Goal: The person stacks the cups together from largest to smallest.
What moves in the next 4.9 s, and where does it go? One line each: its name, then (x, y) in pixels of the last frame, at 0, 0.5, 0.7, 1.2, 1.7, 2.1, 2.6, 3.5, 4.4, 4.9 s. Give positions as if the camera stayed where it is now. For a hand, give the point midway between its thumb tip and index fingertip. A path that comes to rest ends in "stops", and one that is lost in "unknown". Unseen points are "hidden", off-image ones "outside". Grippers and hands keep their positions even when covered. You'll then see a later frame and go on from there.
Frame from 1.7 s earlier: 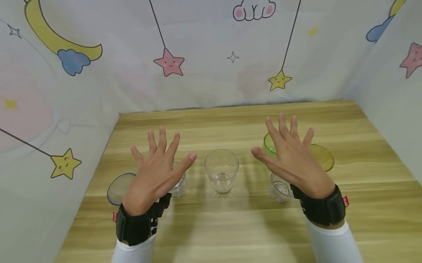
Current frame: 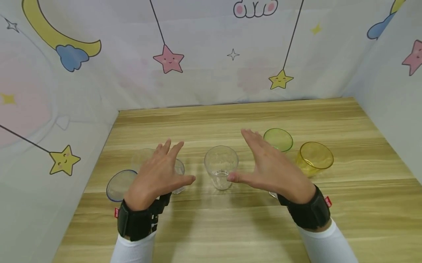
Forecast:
clear plastic cup: (174, 176) (174, 176) (174, 176) (175, 175) (176, 175) (180, 171) (184, 165) (185, 150) (196, 151) (209, 154)
left hand: (185, 159) (183, 163) (182, 164) (177, 169) (179, 168) (182, 164) (186, 157) (182, 138) (190, 139) (204, 144)
right hand: (232, 152) (224, 158) (221, 159) (219, 160) (217, 161) stops

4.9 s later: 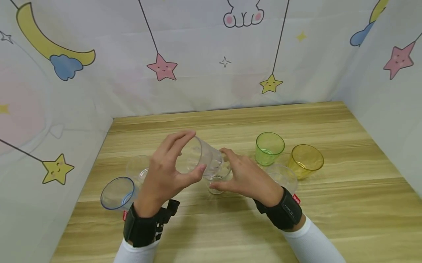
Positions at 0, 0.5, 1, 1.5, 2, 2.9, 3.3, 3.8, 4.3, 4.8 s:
clear plastic cup: (200, 157) (207, 159) (211, 162) stops
left hand: (196, 148) (207, 155) (214, 158) (217, 159) (217, 158) (217, 160) (217, 161) (215, 160) stops
right hand: (212, 167) (211, 168) (212, 169) (213, 170) (213, 172) (218, 170) (219, 171) (222, 170) (233, 171) (239, 172)

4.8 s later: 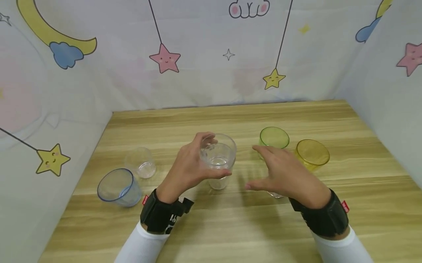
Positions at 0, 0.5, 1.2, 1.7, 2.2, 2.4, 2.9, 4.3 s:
clear plastic cup: (282, 180) (282, 180) (282, 180) (281, 176) (276, 169) (275, 168) (271, 163) (263, 147)
right hand: (245, 165) (254, 170) (264, 175) (267, 177) (261, 161) (258, 160) (257, 154) (254, 135)

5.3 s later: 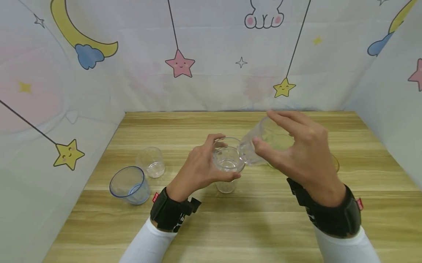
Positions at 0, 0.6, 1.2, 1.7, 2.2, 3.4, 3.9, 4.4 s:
clear plastic cup: (265, 141) (252, 139) (243, 142) (233, 145) (228, 147) (230, 149) stops
right hand: (257, 127) (245, 125) (233, 129) (221, 135) (212, 140) (223, 142) (222, 144) (228, 146)

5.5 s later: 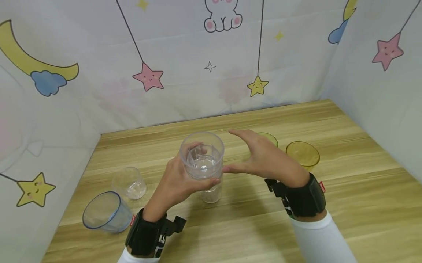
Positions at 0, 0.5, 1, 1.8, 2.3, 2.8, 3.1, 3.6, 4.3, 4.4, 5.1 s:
green plastic cup: (263, 147) (263, 147) (263, 147) (263, 147) (263, 147) (262, 150) (261, 149) (258, 146) (255, 141) (253, 141) (252, 138)
right hand: (222, 149) (230, 145) (236, 143) (242, 144) (248, 145) (249, 144) (248, 143) (247, 138) (245, 131) (245, 131) (243, 128)

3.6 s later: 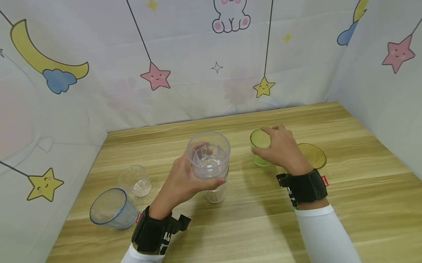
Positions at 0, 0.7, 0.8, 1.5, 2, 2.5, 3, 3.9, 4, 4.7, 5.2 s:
green plastic cup: (264, 147) (262, 142) (260, 141) (259, 138) (256, 136) (254, 135) (253, 133) (253, 131) (253, 131) (254, 127) (256, 124)
right hand: (253, 138) (251, 132) (252, 131) (250, 128) (249, 126) (247, 125) (246, 123) (245, 121) (244, 121) (248, 118) (251, 116)

